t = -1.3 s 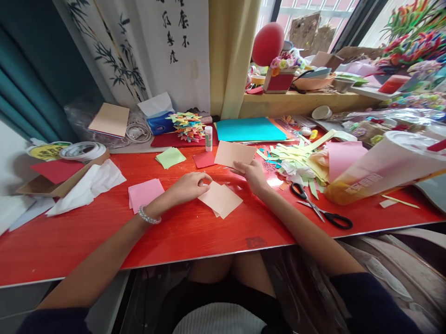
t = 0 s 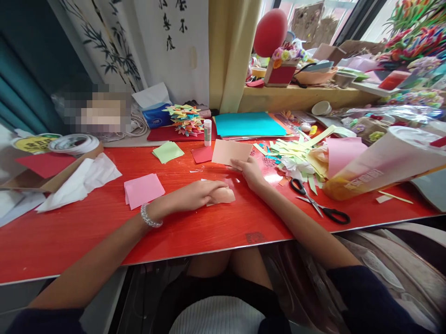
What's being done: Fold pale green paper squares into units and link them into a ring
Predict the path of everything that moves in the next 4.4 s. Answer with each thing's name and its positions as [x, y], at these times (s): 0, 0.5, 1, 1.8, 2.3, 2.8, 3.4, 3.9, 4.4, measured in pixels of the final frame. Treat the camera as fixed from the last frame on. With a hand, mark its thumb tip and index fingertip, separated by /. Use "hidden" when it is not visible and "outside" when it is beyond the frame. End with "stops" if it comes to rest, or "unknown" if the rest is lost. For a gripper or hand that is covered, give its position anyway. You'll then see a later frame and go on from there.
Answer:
peach paper square: [220, 195] [214, 195] [196, 207] [206, 212] [206, 212] [206, 212] [206, 212] [209, 213] [223, 196]
peach paper square: hidden hidden [219, 192] [213, 192] [206, 198] [192, 222] [192, 222] [193, 224] [209, 206]
peach paper square: hidden hidden hidden hidden [220, 191] [216, 189] [186, 202] [171, 223] [171, 223]
left hand: [214, 197]/[231, 187] [214, 190]/[224, 178] [214, 194]/[214, 181] [208, 186]/[201, 185] [205, 186]/[196, 189] [212, 182]/[206, 183] [194, 188]/[193, 187] [196, 213]/[206, 198] [196, 185]/[203, 196]

